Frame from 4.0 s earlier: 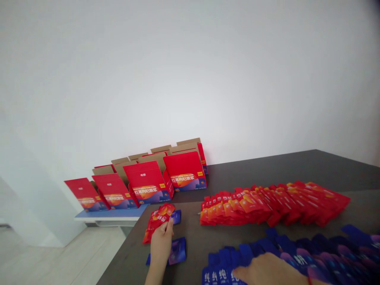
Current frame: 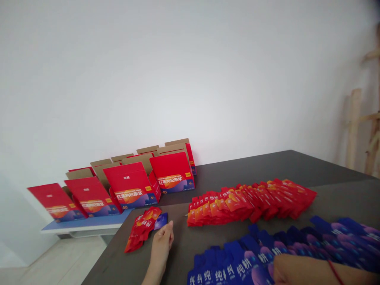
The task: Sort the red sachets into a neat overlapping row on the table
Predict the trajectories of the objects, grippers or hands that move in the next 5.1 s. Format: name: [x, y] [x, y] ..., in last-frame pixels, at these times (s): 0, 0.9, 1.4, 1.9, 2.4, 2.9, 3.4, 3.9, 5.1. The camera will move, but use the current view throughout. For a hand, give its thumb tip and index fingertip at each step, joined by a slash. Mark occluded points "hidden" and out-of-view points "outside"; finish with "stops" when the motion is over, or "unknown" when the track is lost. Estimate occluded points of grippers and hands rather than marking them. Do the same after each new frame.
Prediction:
blue sachet: [161, 221] [161, 221] [161, 221] [163, 227] [166, 234] [167, 229] [176, 236] [182, 247] hidden
left hand: [172, 221]/[170, 239] [143, 225]/[145, 224] [148, 223]/[152, 223] [147, 223]/[152, 223] [150, 222]/[152, 219] [174, 221]/[182, 229] [172, 222]/[174, 229] unknown
right hand: outside [167, 237]/[166, 225] unknown

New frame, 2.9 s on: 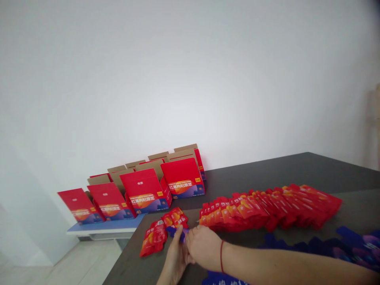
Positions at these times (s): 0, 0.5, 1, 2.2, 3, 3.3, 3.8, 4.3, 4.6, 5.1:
blue sachet: [179, 234] [189, 241] [195, 253] hidden hidden hidden hidden hidden hidden hidden
red sachet: [179, 217] [179, 217] [179, 217] [179, 217] [179, 217] [179, 217] [176, 218] [176, 217] [181, 216] [193, 229]
left hand: [186, 227]/[194, 235] [184, 227]/[186, 234] unknown
right hand: [189, 249]/[189, 241] [191, 252]/[193, 254] [204, 267]/[204, 268] unknown

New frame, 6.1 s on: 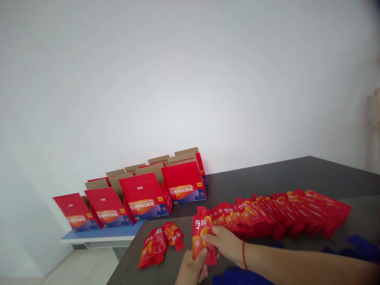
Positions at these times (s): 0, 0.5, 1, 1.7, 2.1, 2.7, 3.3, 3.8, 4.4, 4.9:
red sachet: [203, 237] [207, 245] [210, 249] [217, 216] [213, 224] [210, 231] hidden hidden hidden hidden
red sachet: [173, 235] [173, 235] [173, 235] [173, 235] [173, 235] [170, 231] [177, 235] [180, 247] [204, 241] [217, 253]
left hand: [206, 248]/[208, 274] [215, 260]/[215, 272] [211, 253]/[216, 279] [208, 247]/[204, 268] [196, 238]/[196, 259] [183, 248]/[180, 231] [182, 254]/[183, 246] [178, 244]/[180, 241] [200, 242]/[202, 243] [200, 244]/[197, 255]
right hand: [202, 238]/[201, 243] [196, 225]/[198, 226] [196, 220]/[201, 231] [207, 199]/[209, 198] [205, 207]/[207, 204] [211, 227]/[207, 225] [190, 237]/[181, 227] unknown

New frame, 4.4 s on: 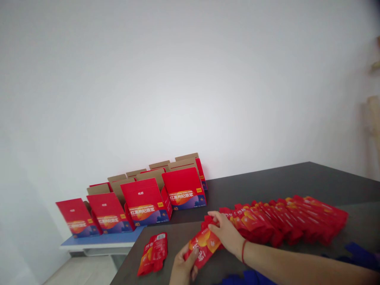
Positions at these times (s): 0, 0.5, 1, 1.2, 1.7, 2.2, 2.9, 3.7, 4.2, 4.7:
red sachet: [202, 246] [213, 258] [207, 260] [207, 260] [213, 268] [212, 269] [213, 269] [202, 256] [200, 261] [200, 262]
left hand: [199, 249]/[201, 250] [199, 251]/[196, 262] [193, 248]/[191, 259] [192, 248]/[191, 259] [196, 250]/[195, 263] [199, 251]/[196, 264] [197, 249]/[194, 261] [194, 245]/[195, 248] [193, 244]/[194, 249] unknown
right hand: [210, 225]/[207, 217] [212, 237]/[221, 248] [210, 245]/[218, 252] [210, 245]/[219, 253] [209, 257]/[215, 259] [208, 260]/[216, 261] [212, 271]/[214, 268] [215, 270]/[214, 267] [211, 277]/[206, 272] [210, 276]/[207, 274]

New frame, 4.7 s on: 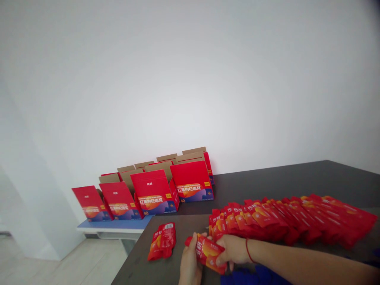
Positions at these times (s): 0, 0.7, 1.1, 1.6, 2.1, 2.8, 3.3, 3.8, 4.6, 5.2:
red sachet: [209, 253] [204, 232] [205, 234] [212, 234] [216, 242] [213, 238] [216, 251] [211, 244] [211, 241] [212, 240]
right hand: [218, 267]/[215, 265] [210, 233]/[210, 241] [211, 243]/[217, 248] [216, 244]/[222, 250] [212, 231]/[217, 239] [211, 214]/[212, 219] [211, 228]/[217, 231] [213, 226]/[216, 231] [213, 225]/[215, 228] [210, 224]/[207, 224]

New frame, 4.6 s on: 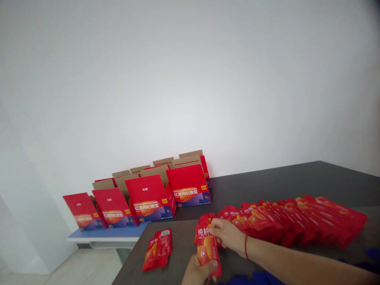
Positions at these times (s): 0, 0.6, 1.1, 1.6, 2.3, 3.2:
red sachet: [208, 248] [209, 247] [208, 220] [212, 234] [211, 238] [211, 238]
red sachet with barcode: [164, 246] [164, 246] [164, 246] [165, 240] [172, 242] [185, 245]
left hand: [216, 261]/[213, 274] [219, 265]/[216, 276] [199, 241]/[200, 257] [169, 251]/[166, 237] [176, 256]/[171, 246] [178, 269]/[180, 240]
right hand: [210, 231]/[212, 233] [207, 229]/[204, 230] [208, 207]/[208, 212] [204, 212]/[204, 208] [215, 213]/[210, 210] [209, 239]/[204, 227]

